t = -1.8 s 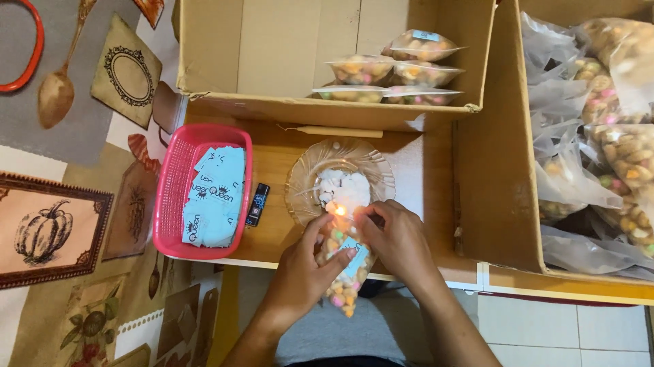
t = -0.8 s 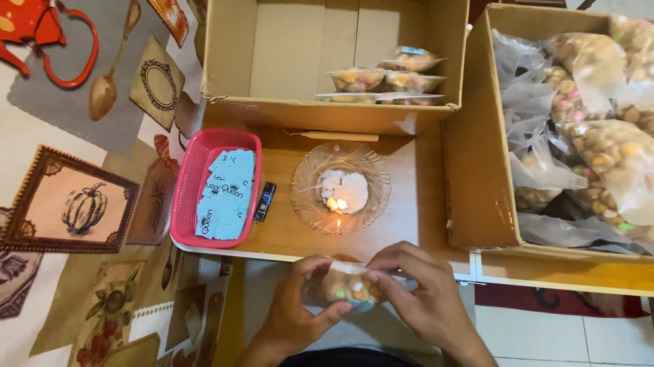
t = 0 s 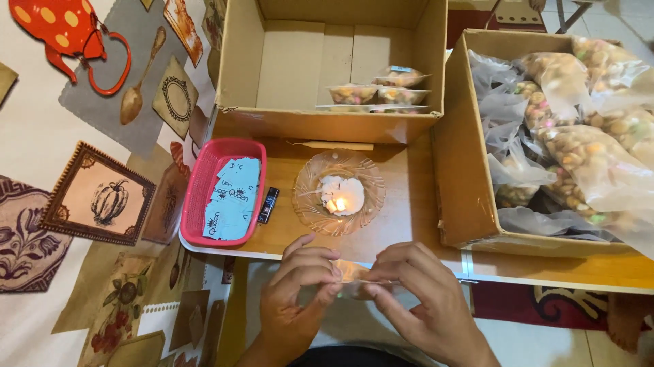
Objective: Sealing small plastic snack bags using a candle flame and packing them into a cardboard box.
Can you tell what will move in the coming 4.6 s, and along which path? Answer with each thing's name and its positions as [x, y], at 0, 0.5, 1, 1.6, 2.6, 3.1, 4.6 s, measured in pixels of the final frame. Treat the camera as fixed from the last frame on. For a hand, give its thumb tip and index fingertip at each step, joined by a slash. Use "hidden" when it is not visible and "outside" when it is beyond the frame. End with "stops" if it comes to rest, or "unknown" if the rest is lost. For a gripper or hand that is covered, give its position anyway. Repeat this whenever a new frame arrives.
small clear snack bag with blue label: [353, 281] [354, 278] [342, 278] [352, 283] [355, 284] [349, 288] [365, 231]
left hand: [337, 282]/[337, 282] [340, 277]/[339, 277] [346, 285]/[339, 251] [349, 281]/[349, 279] [341, 276]/[347, 274] [339, 271]/[343, 267] [330, 221]/[324, 229]
right hand: [367, 289]/[366, 273] [347, 291]/[357, 257] [354, 280]/[355, 278] [357, 279]/[358, 283] [370, 277]/[374, 276] [375, 265]/[368, 256] [364, 187]/[368, 201]

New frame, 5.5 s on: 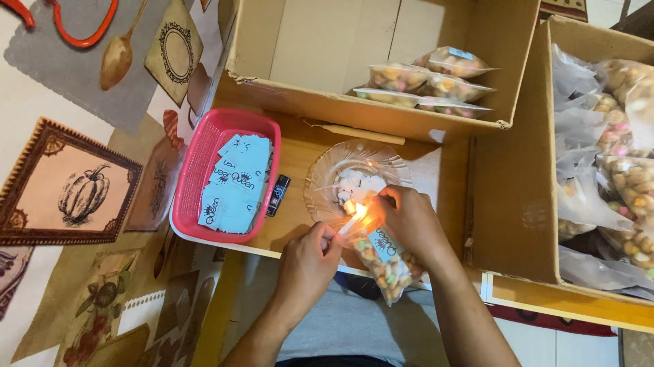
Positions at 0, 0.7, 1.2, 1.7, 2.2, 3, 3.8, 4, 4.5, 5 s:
small clear snack bag with blue label: [382, 253] [392, 244] [380, 254] [391, 293] [405, 332] [397, 363] [390, 360] [395, 363] [398, 360] [404, 362]
left hand: [339, 240]/[336, 249] [346, 228]/[342, 238] [338, 241]/[332, 247] [346, 265]/[340, 269] [383, 332]/[384, 325] [393, 353]/[392, 356] [372, 355]/[372, 349] [391, 353]/[391, 349] [390, 356]/[388, 356] [393, 358]/[393, 357]
right hand: [379, 201]/[374, 208] [392, 197]/[389, 203] [383, 201]/[381, 210] [390, 233]/[390, 245] [446, 320]/[432, 315] [397, 364]/[397, 347] [409, 366]/[401, 355] outside/[400, 356] outside/[399, 351] [419, 366]/[408, 353]

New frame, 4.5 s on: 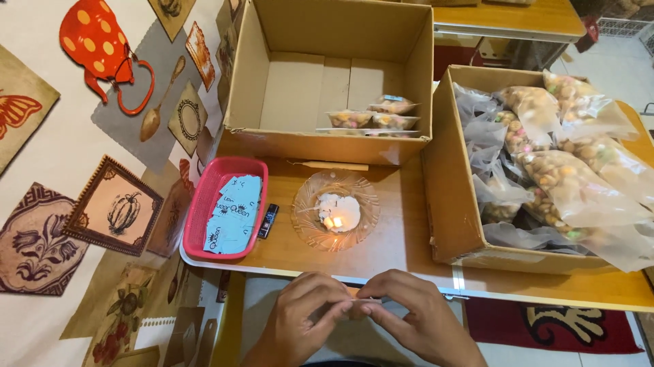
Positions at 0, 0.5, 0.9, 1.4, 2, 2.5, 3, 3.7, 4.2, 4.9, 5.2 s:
small clear snack bag with blue label: [357, 305] [361, 306] [361, 306] [356, 301] [357, 297] [354, 279] [365, 266] [361, 260] [358, 264] [357, 264] [352, 265]
left hand: [351, 304]/[349, 303] [354, 306]/[354, 306] [348, 303]/[350, 302] [349, 290]/[350, 291] [352, 279]/[352, 283] [341, 254]/[342, 261] [342, 253]/[339, 263] [335, 251]/[336, 259] [331, 254]/[331, 263] [331, 258]/[331, 265] [333, 264]/[331, 276]
right hand: [362, 309]/[358, 300] [369, 303]/[364, 300] [375, 299]/[379, 298] [375, 274]/[369, 282] [371, 256]/[366, 271] [358, 241]/[353, 246] [355, 225]/[352, 231] [349, 216]/[349, 222] [349, 221]/[348, 225] [349, 225]/[352, 231] [349, 226]/[350, 233]

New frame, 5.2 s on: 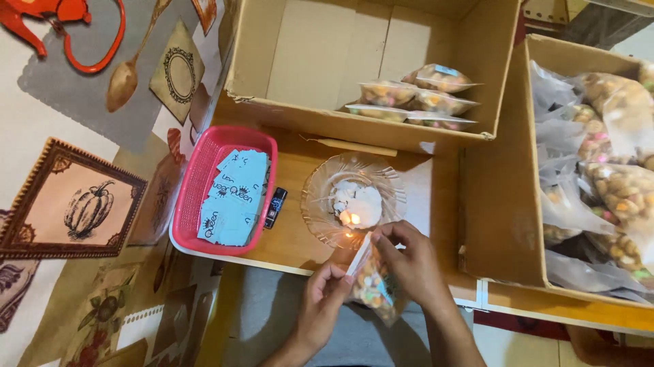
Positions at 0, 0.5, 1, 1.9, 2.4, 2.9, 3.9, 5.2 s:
small clear snack bag with blue label: [374, 280] [395, 317] [401, 355] [400, 350] [396, 349] [398, 353] [386, 350] [391, 332]
left hand: [351, 276]/[347, 288] [379, 311]/[379, 308] [388, 359]/[388, 351] [387, 349]/[388, 346] [383, 348]/[384, 347] [389, 354]/[385, 351] [372, 342]/[372, 341] [380, 305]/[384, 304]
right hand: [375, 235]/[374, 240] [415, 295]/[407, 295] [417, 339]/[409, 330] [417, 340]/[404, 333] [413, 338]/[405, 332] [427, 336]/[417, 336] [405, 345]/[406, 338] [405, 310]/[399, 309]

